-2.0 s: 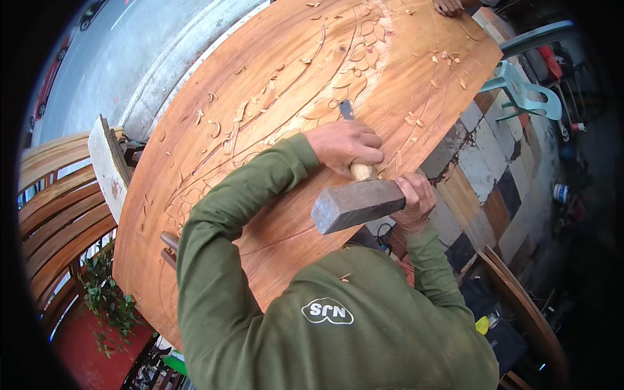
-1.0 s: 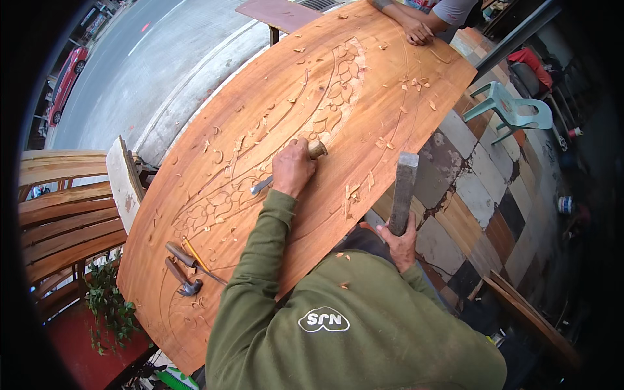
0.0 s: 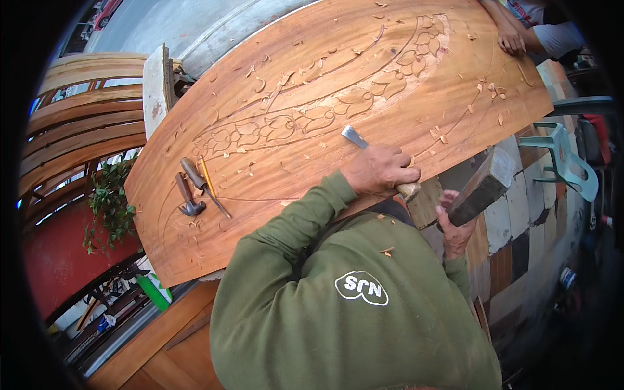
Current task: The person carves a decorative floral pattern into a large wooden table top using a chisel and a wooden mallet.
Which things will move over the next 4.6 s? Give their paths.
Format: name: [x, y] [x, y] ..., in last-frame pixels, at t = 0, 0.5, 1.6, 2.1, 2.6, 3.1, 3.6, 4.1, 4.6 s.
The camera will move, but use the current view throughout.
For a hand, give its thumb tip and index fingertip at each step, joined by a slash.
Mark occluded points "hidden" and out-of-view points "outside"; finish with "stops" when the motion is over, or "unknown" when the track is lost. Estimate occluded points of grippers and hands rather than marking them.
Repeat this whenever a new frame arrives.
wooden-handled flat chisel: [381, 163] [372, 163] [373, 155] [359, 176] [363, 169] [359, 157] [352, 165] [350, 161] [359, 180]
dark wooden block mallet: [480, 188] [462, 276] [417, 191] [435, 221] [410, 294] [372, 206] [362, 247] [352, 243] [390, 245]
left hand: [404, 186]/[411, 174] [391, 186]/[394, 177] [399, 172]/[401, 164] [385, 179]/[381, 174] [378, 193]/[379, 184] [372, 187]/[375, 180] [362, 191]/[366, 182] [358, 188]/[361, 178] [375, 205]/[377, 198]
right hand: [437, 207]/[458, 195] [416, 239]/[442, 235] [385, 210]/[403, 209] [380, 222]/[411, 219] [383, 237]/[414, 239] [380, 211]/[402, 209] [373, 215]/[398, 220] [371, 217]/[390, 218] [367, 240]/[402, 232]

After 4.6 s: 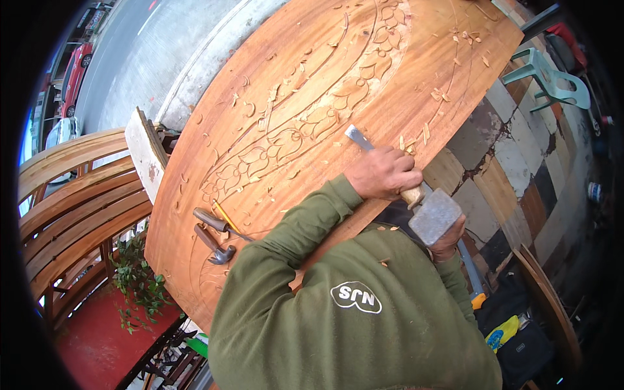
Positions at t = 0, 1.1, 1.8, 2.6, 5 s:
wooden-handled flat chisel: [384, 166] [379, 153] [384, 161] [381, 148] [319, 153]
dark wooden block mallet: [436, 219] [465, 215] [460, 195] [430, 167] [422, 72]
left hand: [409, 184]/[409, 176] [400, 165]/[400, 158] [407, 174]/[408, 167] [407, 161]/[407, 154] [329, 129]/[321, 123]
right hand: [411, 223]/[443, 202] [410, 206]/[435, 190] [423, 214]/[448, 200] [407, 197]/[429, 185] [415, 115]/[417, 98]

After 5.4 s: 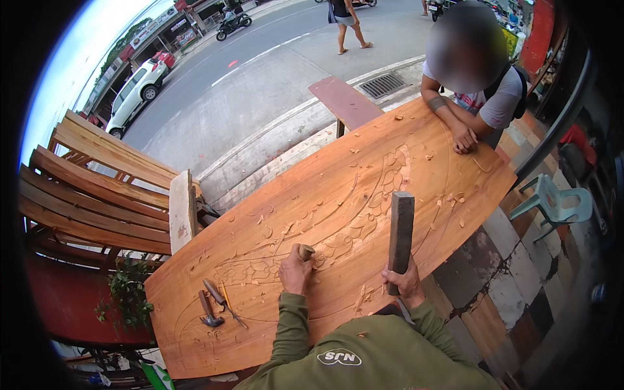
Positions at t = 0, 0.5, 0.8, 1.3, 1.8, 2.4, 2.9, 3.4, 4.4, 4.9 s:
wooden-handled flat chisel: [300, 261] [335, 302] [345, 302] [338, 298] [340, 296] [337, 296] [333, 304] [329, 299] [308, 300] [302, 302]
dark wooden block mallet: [400, 240] [409, 242] [428, 318] [425, 360] [408, 339] [395, 330] [401, 344] [359, 327] [329, 332] [359, 347]
left hand: [310, 256]/[300, 251] [359, 308]/[361, 297] [365, 320]/[367, 312] [357, 315]/[356, 308] [357, 315]/[355, 308] [352, 316]/[350, 305] [348, 321]/[347, 314] [342, 319]/[342, 311] [328, 311]/[322, 309] [331, 307]/[330, 280]
right hand: [383, 272]/[390, 258] [387, 279]/[394, 268] [389, 337]/[398, 329] [376, 359]/[407, 346] [363, 342]/[377, 337] [357, 334]/[380, 329] [363, 352]/[384, 346] [353, 342]/[371, 335] [340, 340]/[358, 336] [351, 359]/[374, 352]

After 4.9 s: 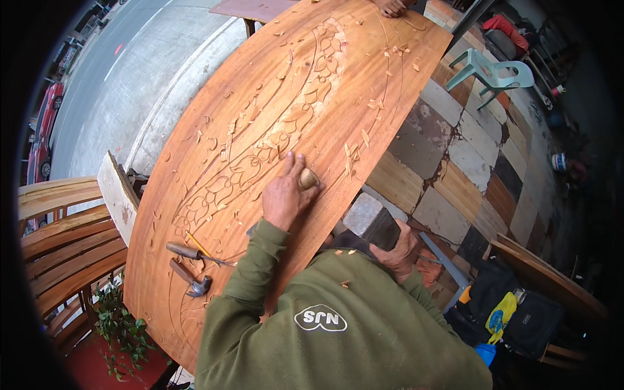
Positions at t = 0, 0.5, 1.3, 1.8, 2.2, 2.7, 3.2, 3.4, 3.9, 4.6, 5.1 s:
wooden-handled flat chisel: [286, 200] [355, 209] [317, 183] [306, 181] [307, 185] [305, 193] [310, 189] [303, 187] [303, 185] [306, 193] [303, 193]
dark wooden block mallet: [373, 222] [431, 224] [427, 265] [343, 208] [351, 245] [353, 235] [408, 259] [350, 223] [334, 214] [398, 255] [337, 245]
left hand: [321, 190]/[306, 160] [382, 218]/[393, 192] [341, 200]/[340, 189] [338, 202]/[332, 191] [333, 201]/[326, 190] [335, 206]/[332, 196] [336, 206]/[334, 193] [335, 204]/[331, 196] [330, 205]/[332, 196] [333, 209]/[330, 197] [330, 207]/[322, 201]
right hand: [371, 243]/[394, 219] [386, 235]/[405, 220] [368, 231]/[391, 213] [352, 217]/[372, 197] [344, 219]/[365, 197] [351, 235]/[374, 212] [362, 227]/[383, 206] [355, 221]/[374, 202] [346, 215]/[364, 195] [358, 229]/[386, 208] [350, 218]/[361, 203]

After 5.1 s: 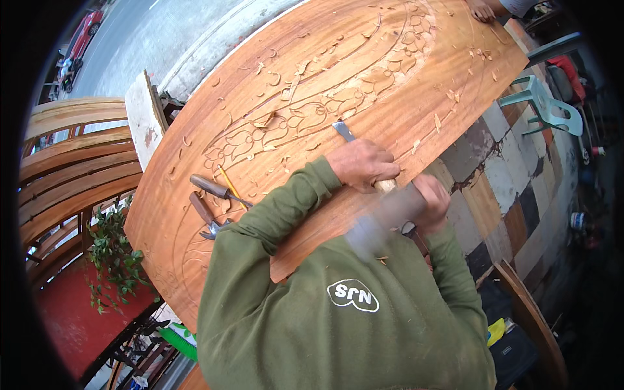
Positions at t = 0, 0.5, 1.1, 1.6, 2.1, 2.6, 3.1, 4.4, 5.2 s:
wooden-handled flat chisel: [364, 157] [359, 158] [357, 155] [335, 127] [307, 125] [314, 116] [316, 157] [404, 132] [326, 74]
dark wooden block mallet: [386, 220] [380, 241] [371, 226] [373, 192] [439, 149] [460, 83] [452, 80] [458, 74] [421, 15]
left hand: [386, 180]/[381, 171] [380, 182]/[379, 173] [375, 175]/[376, 167] [353, 112]/[347, 109] [333, 116]/[329, 107] [330, 112]/[324, 108] [328, 138]/[317, 118] [423, 117]/[408, 93] [316, 34]/[313, 45]
right hand: [404, 197]/[424, 186] [402, 201]/[419, 191] [393, 203]/[414, 185] [397, 193]/[419, 176] [411, 181]/[432, 165] [442, 113]/[450, 107] [441, 109]/[444, 102] [459, 117]/[449, 103] [426, 49]/[424, 31]

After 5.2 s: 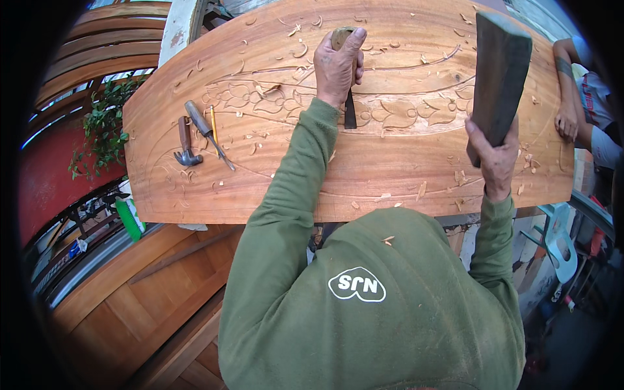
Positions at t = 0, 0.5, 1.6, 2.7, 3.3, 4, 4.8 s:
wooden-handled flat chisel: [346, 78] [352, 78] [356, 75] [359, 74] [369, 81] [371, 76] [341, 73]
dark wooden block mallet: [497, 86] [382, 14] [392, 16] [460, 18] [384, 23] [432, 16] [447, 6]
left hand: [362, 32]/[357, 38] [372, 40]/[364, 44] [371, 36]/[365, 41] [371, 32]/[365, 40] [390, 45]/[379, 50] [388, 39]/[381, 45] [362, 38]/[356, 43]
right hand: [470, 122]/[486, 102] [427, 44]/[403, 2] [424, 46]/[409, 3] [436, 15]/outside [429, 53]/[406, 14] [434, 47]/[425, 4] [421, 6]/outside

